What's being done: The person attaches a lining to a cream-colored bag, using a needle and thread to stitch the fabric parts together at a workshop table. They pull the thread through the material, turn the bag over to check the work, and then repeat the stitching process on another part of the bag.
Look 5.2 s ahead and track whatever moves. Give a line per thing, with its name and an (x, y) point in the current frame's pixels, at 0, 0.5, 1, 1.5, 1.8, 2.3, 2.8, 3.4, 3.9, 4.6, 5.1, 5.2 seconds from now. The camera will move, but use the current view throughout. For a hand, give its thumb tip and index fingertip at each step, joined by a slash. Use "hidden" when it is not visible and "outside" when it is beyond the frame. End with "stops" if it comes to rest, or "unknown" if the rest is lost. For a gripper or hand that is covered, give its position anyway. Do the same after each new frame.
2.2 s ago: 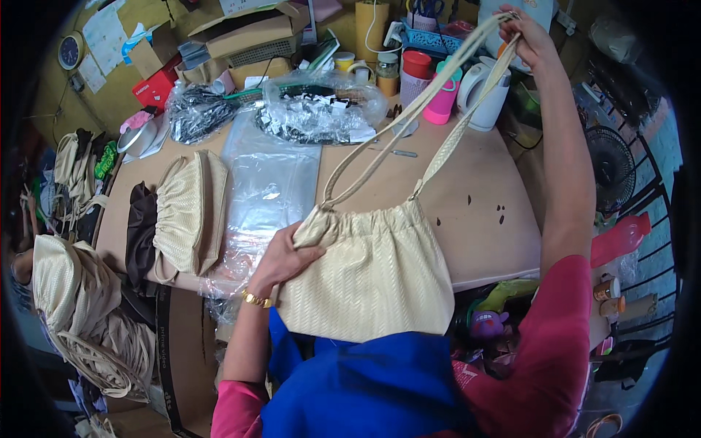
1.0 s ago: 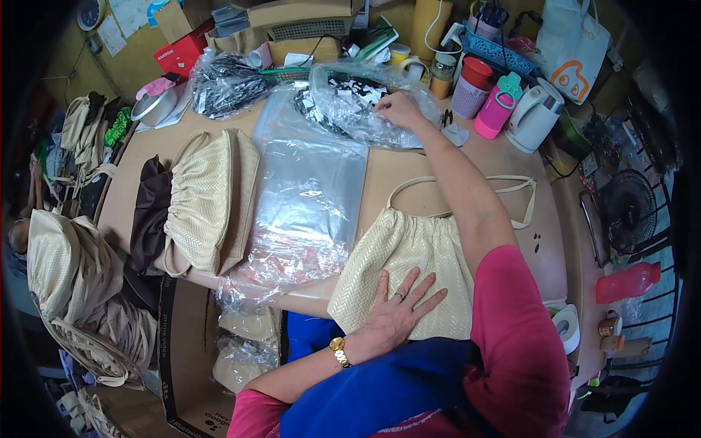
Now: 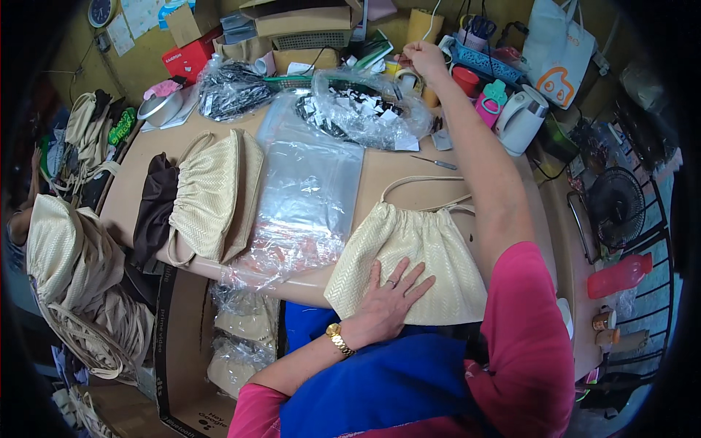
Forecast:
cream woven bag with long strap: (405, 265) (405, 265) (405, 265) (405, 265) (405, 265) (409, 271) (405, 272) (412, 276) (411, 274) (417, 275) (407, 274) (407, 274)
black and white hang tag with string: hidden (412, 214) (388, 225) (432, 265) (423, 275) (470, 267) (484, 258) (481, 249) (479, 242) (434, 245) stops
left hand: (410, 321)/(435, 276) (417, 219)/(418, 209) (397, 231)/(399, 227) (425, 239)/(419, 203) (427, 249)/(410, 195) (444, 215)/(438, 203) (435, 200)/(428, 208) (437, 199)/(433, 206) (423, 191)/(418, 196) (423, 199)/(414, 206) (428, 234)/(422, 228) (424, 238)/(422, 232)
right hand: (404, 50)/(403, 53) (453, 143)/(450, 145) (468, 230)/(462, 229) (448, 227)/(446, 217) (437, 245)/(435, 231) (530, 209)/(524, 215) (459, 214)/(457, 213) (444, 201)/(447, 200) (454, 212)/(460, 215) (431, 202)/(429, 204) (426, 200)/(424, 199) (426, 200)/(425, 198)

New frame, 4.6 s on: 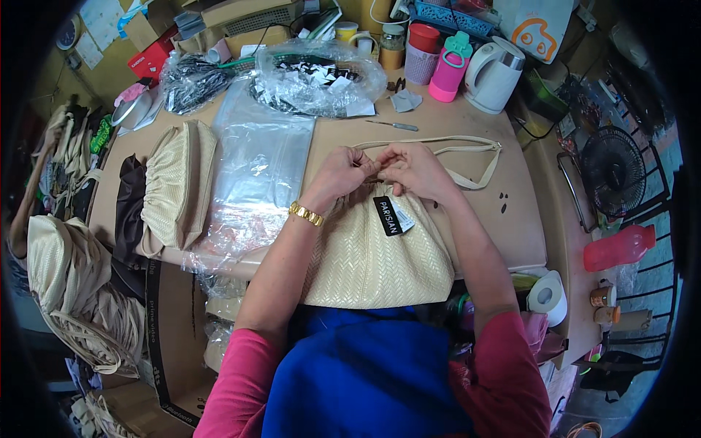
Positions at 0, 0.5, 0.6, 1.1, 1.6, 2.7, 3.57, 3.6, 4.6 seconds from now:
black and white hang tag with string: (392, 215) (391, 215) (390, 215) (395, 214) (392, 212) (378, 199) stops
left hand: (376, 166)/(368, 173) (382, 203)/(375, 196) (379, 208)/(376, 201) (384, 199)/(381, 186) (387, 192)/(385, 188) (371, 170)/(372, 176) (370, 168)/(372, 175) (370, 168)/(372, 176) (373, 179)/(371, 186)
right hand: (383, 168)/(383, 170) (380, 167)/(379, 166) (381, 166)/(380, 165) (383, 172)/(382, 172) (383, 173)/(385, 174) (382, 173)/(382, 174) (382, 173)/(382, 173) (382, 173)/(382, 173) (378, 182)/(380, 176)

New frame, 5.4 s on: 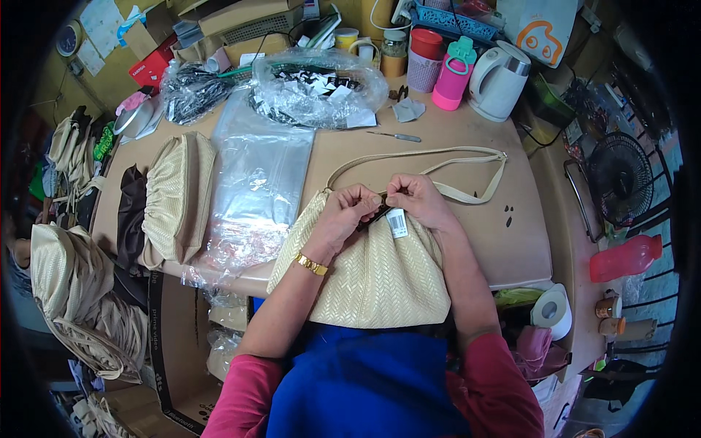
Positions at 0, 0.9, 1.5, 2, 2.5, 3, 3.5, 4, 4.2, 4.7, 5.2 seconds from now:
cream woven bag with long strap: (367, 265) (360, 277) (170, 165) (270, 174) (273, 176) (263, 175) (261, 172) (263, 175) (260, 172) (258, 172) (258, 179)
black and white hang tag with string: (386, 220) (392, 239) (385, 211) (379, 186) stops
left hand: (381, 201)/(378, 207) (326, 244)/(334, 212) (180, 160)/(184, 136) (307, 259)/(318, 226) (332, 263)/(335, 244) (350, 200)/(355, 191) (347, 182)/(347, 175) stops
right hand: (385, 201)/(389, 200) (537, 139)/(539, 131) (610, 160)/(594, 127) (500, 233)/(501, 228) (503, 232)/(505, 226) (504, 249)/(504, 244) (506, 255)/(516, 251) (518, 300)/(514, 292) (506, 282)/(515, 274) (501, 260)/(504, 257) (559, 267)/(538, 279)

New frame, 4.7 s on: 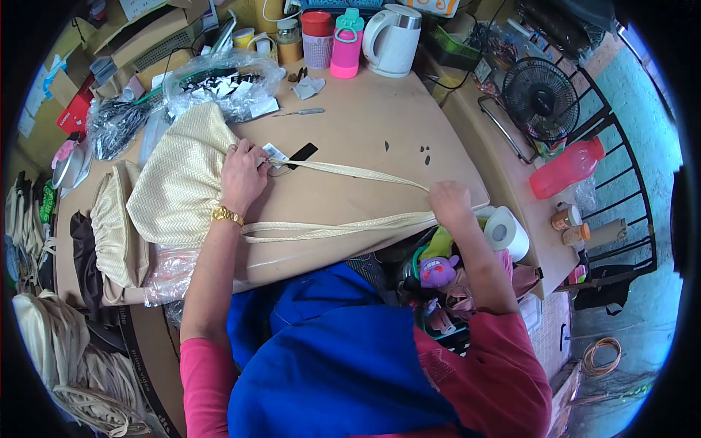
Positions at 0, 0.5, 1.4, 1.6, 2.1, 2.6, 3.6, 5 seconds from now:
cream woven bag with long strap: (183, 177) (182, 178) (213, 171) (206, 173) (210, 167) (210, 165) (224, 169) (199, 228)
black and white hang tag with string: (290, 155) (290, 155) (288, 174) (285, 176) (289, 181) (282, 182) (150, 255) hidden
left hand: (263, 165)/(262, 157) (264, 163)/(262, 155) (257, 239)/(257, 225) (260, 239)/(258, 231) (244, 208)/(253, 191) (246, 234)/(246, 217) outside (166, 164)/(157, 143)
right hand: (434, 199)/(436, 196) (487, 184)/(468, 200) (458, 160)/(452, 159) (439, 173)/(437, 169) (446, 172)/(451, 168) (435, 194)/(437, 182) (417, 197)/(417, 181) unknown

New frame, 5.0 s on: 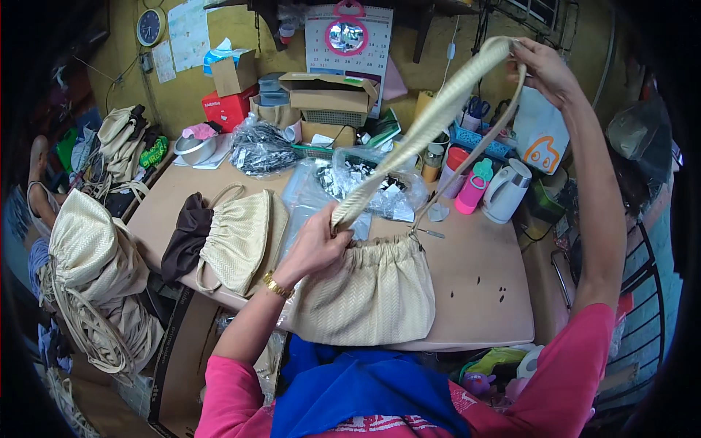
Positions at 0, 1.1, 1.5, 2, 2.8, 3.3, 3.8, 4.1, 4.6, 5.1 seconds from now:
cream woven bag with long strap: (365, 292) (379, 265) (327, 229) (333, 241) (370, 252) (343, 253) (345, 255) (346, 257) (340, 259) (324, 266)
black and white hang tag with string: hidden hidden hidden hidden hidden hidden (384, 238) (404, 246) (387, 259) (380, 265)
left hand: (346, 233)/(345, 213) (324, 201)/(328, 200) (289, 198)/(284, 199) (296, 205)/(294, 194) (351, 248)/(348, 231) (338, 158)/(334, 117) (225, 15)/(231, 13) (153, 124)/(158, 121) (154, 210)/(148, 225) (168, 237)/(167, 252)
right hand: (511, 45)/(502, 43) outside (520, 27)/(527, 47) (534, 35)/(530, 49) (522, 7)/(521, 16) outside/(524, 12) (340, 15)/(350, 57) (348, 197)/(354, 211) (372, 233)/(361, 211) (382, 226)/(376, 215)

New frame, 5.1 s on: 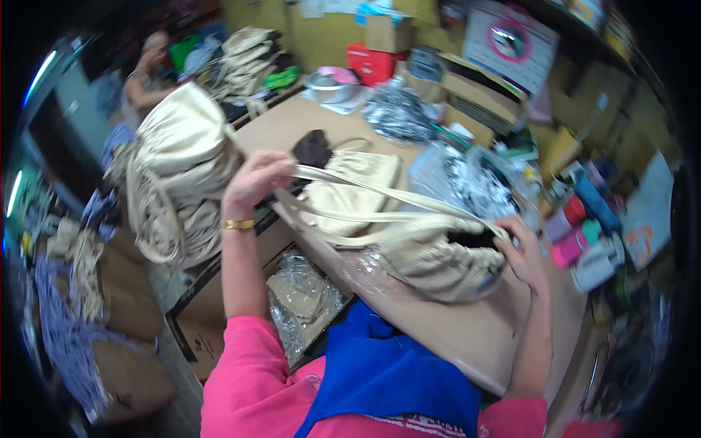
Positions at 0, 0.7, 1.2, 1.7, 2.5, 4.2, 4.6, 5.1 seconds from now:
cream woven bag with long strap: (438, 257) (435, 245) (335, 183) (363, 169) (257, 102) (204, 79) hidden hidden
black and white hang tag with string: (490, 280) (472, 228) (359, 140) (395, 144) (256, 92) hidden hidden hidden
cream woven bag with dark brown lining pulled out: (345, 192) (345, 192) (345, 192) (345, 192) (345, 192) (341, 184) (387, 157) (458, 286)
small metal awl tool: (523, 265) (523, 265) (523, 265) (523, 265) (523, 265) (523, 265) (517, 269) (541, 296)
left hand: (289, 162)/(282, 176) (216, 3)/(238, 7) outside outside outside (328, 213)/(328, 208) (363, 119)/(381, 108) (406, 300)/(409, 297)
right hand: (499, 242)/(498, 229) (463, 138)/(457, 148) (455, 230)/(453, 221) (468, 265)/(468, 263) (468, 268)/(469, 266) (468, 272)/(469, 270) (519, 277)/(522, 272) (536, 302)/(538, 299)

